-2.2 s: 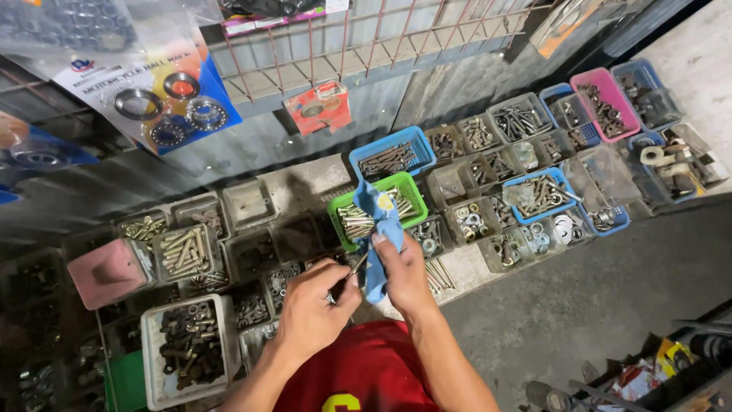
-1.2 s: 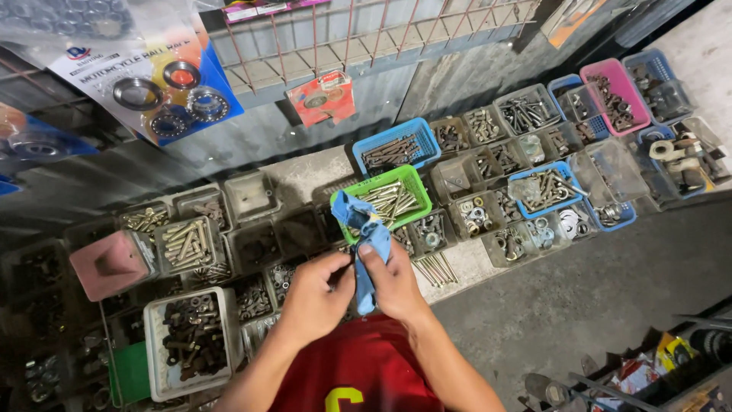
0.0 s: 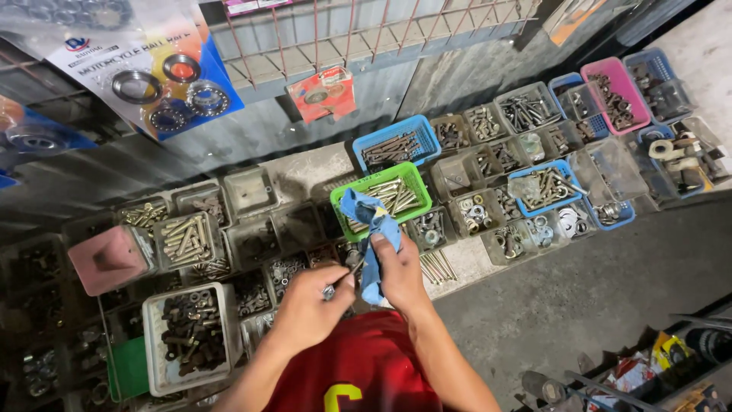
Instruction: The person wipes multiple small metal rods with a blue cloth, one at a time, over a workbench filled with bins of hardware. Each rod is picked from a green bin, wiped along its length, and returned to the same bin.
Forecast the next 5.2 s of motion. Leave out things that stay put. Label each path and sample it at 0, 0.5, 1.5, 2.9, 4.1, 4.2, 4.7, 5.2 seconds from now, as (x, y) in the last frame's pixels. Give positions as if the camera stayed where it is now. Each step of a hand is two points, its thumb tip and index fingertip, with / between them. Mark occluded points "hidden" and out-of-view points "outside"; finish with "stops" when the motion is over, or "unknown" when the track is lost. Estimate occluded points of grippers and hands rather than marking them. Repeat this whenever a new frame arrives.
blue cloth: (373, 231) (398, 222) (382, 266) (443, 270) (427, 291) (427, 287) (413, 229) (385, 238)
long metal bolt: (350, 272) (338, 233) (365, 254) hidden hidden hidden hidden hidden
left hand: (350, 288)/(352, 287) (330, 265)/(339, 267) (352, 258)/(359, 250) (423, 281)/(417, 274) (422, 274)/(420, 271) (418, 264)/(420, 265) (373, 245)/(377, 222) (368, 261)/(382, 229)
right hand: (379, 239)/(372, 249) (418, 216)/(385, 204) (391, 265)/(388, 265) (443, 266)/(455, 255) (417, 278)/(420, 269) (421, 275)/(422, 266) (412, 235)/(415, 220) (387, 265)/(382, 227)

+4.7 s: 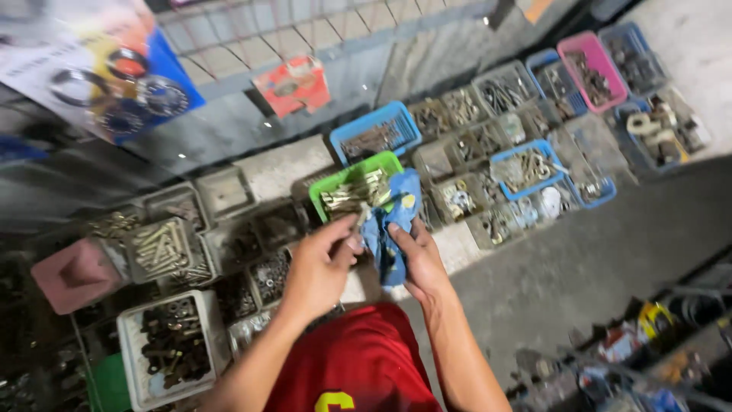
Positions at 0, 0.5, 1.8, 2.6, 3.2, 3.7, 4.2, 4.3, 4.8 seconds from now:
blue cloth: (393, 223) (360, 234) (367, 217) (353, 246) (353, 223) (325, 257) (347, 247) (346, 250) (369, 242)
long metal bolt: (359, 222) (357, 226) (370, 235) (369, 227) (350, 246) hidden hidden hidden (333, 271)
left hand: (350, 243)/(353, 219) (343, 259)/(355, 225) (354, 270)/(358, 268) (353, 266)/(346, 257) (343, 269)/(336, 249) (321, 254)/(339, 219) (333, 267)/(330, 250) (341, 269)/(341, 258) (339, 283)/(339, 261)
right hand: (392, 229)/(395, 213) (363, 262)/(356, 223) (368, 240)/(378, 187) (359, 241)/(350, 236) (379, 207)/(366, 217) (340, 259)/(322, 222) (356, 228)/(343, 233) (357, 231)/(342, 233) (383, 218)/(365, 213)

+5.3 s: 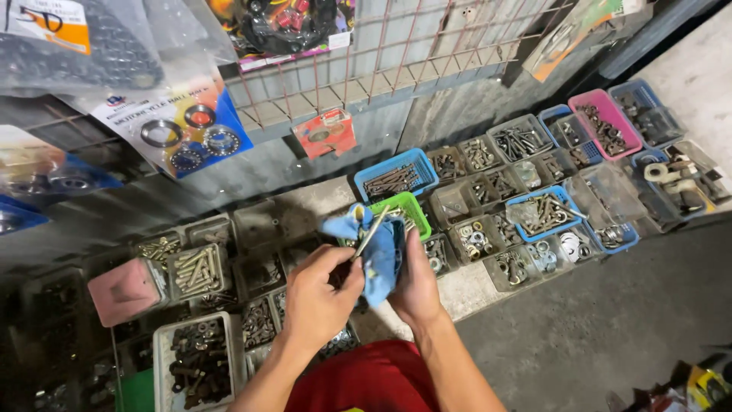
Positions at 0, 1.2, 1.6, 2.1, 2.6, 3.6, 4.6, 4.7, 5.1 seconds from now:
blue cloth: (373, 248) (375, 247) (378, 249) (379, 244) (383, 248) (363, 271) (355, 260) (357, 260) (362, 265)
long metal bolt: (369, 235) (365, 272) (367, 270) (366, 274) (365, 268) (365, 239) hidden hidden hidden
left hand: (358, 267)/(356, 254) (367, 277)/(357, 275) (360, 285)/(366, 298) (366, 290)/(365, 291) (363, 285)/(363, 265) (346, 276)/(351, 260) (344, 277)/(345, 272) (348, 280)/(346, 276) (342, 288)/(349, 266)
right hand: (416, 232)/(374, 229) (387, 244)/(379, 242) (393, 245)/(384, 236) (394, 246)/(385, 242) (395, 236)/(386, 244) (375, 271)/(364, 237) (357, 267)/(352, 261) (360, 265)/(357, 266) (362, 259)/(359, 260)

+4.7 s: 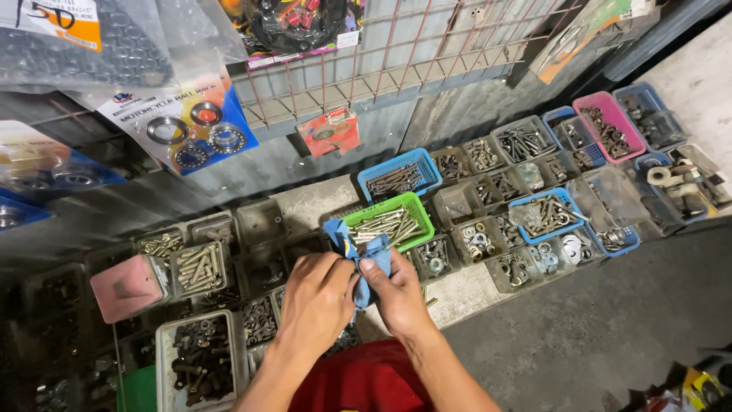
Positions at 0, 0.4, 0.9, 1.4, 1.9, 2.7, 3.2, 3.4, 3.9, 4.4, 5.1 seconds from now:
blue cloth: (363, 259) (368, 263) (367, 270) (381, 261) (358, 257) (367, 260) (372, 251) (373, 250) (362, 273) (367, 263) (396, 240)
long metal bolt: hidden hidden hidden (367, 275) (369, 231) (344, 287) (349, 279) (350, 278) (353, 274) (357, 270) (353, 259)
left hand: (354, 278)/(352, 275) (348, 287)/(356, 265) (352, 279)/(355, 286) (352, 292)/(359, 304) (343, 285)/(349, 258) (350, 290)/(347, 273) (349, 292)/(355, 289) (354, 279)/(352, 261) (345, 281)/(347, 294) (354, 284)/(355, 265) (337, 288)/(343, 301)
right hand: (366, 264)/(363, 264) (368, 258)/(365, 258) (368, 267)/(363, 259) (391, 251)/(386, 242) (371, 266)/(362, 221) (371, 254)/(365, 250) (387, 246)/(383, 247) (388, 244)/(381, 245) (360, 279)/(358, 276) (368, 265)/(364, 266) (423, 226)/(408, 215)

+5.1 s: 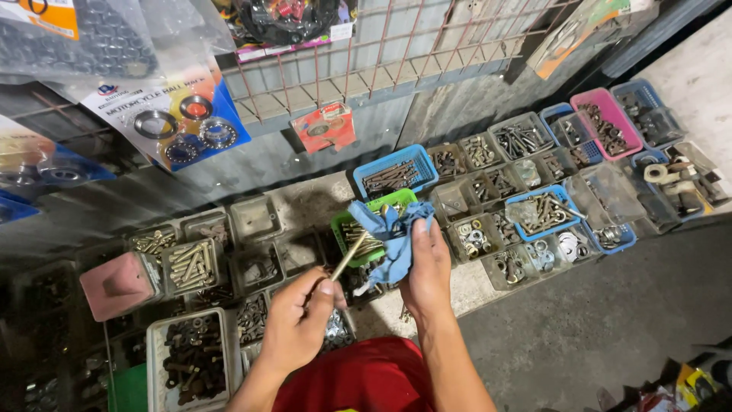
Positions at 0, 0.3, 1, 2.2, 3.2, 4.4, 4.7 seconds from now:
blue cloth: (392, 238) (345, 255) (390, 264) (444, 316) (443, 289) (364, 257) (352, 261)
long metal bolt: (348, 257) (353, 264) (366, 278) hidden hidden hidden hidden
long metal bolt: hidden hidden hidden hidden (427, 272) (348, 248) (362, 254)
left hand: (331, 287)/(338, 300) (340, 281)/(338, 264) (355, 294)/(356, 280) (414, 299)/(411, 296) (419, 287)/(422, 278) (356, 285)/(354, 260) (349, 297)/(357, 269)
right hand: (420, 224)/(404, 213) (365, 259)/(345, 235) (399, 257)/(394, 235) (458, 303)/(457, 298) (445, 262)/(445, 259) (376, 260)/(369, 247) (381, 266)/(360, 259)

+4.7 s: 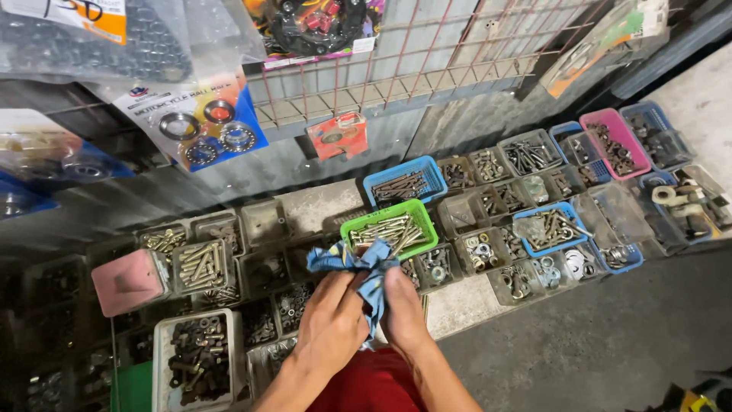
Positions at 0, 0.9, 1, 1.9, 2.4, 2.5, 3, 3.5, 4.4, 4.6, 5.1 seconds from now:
blue cloth: (363, 271) (389, 298) (384, 290) (399, 283) (420, 273) (436, 264) (375, 275) (386, 272) (394, 302) (403, 314) (409, 294)
long metal bolt: (375, 264) (415, 282) (413, 277) (381, 291) (398, 292) (391, 271) (403, 255) (391, 265) (366, 286) (365, 281) (398, 260)
left hand: (361, 306)/(370, 279) (376, 323)/(392, 319) (375, 320)/(382, 295) (377, 307)/(375, 326) (378, 308)/(385, 323) (365, 295)/(377, 311) (364, 310)/(378, 286) (382, 300)/(384, 293) (350, 284)/(352, 272) (367, 283)/(362, 279) (379, 269)/(375, 260)
right hand: (392, 277)/(371, 269) (394, 300)/(388, 288) (389, 292)/(386, 276) (412, 277)/(405, 271) (444, 265)/(427, 261) (470, 249)/(446, 249) (386, 287)/(381, 266) (406, 269)/(397, 265) (401, 288)/(390, 271) (387, 302)/(386, 282) (403, 264)/(405, 271)

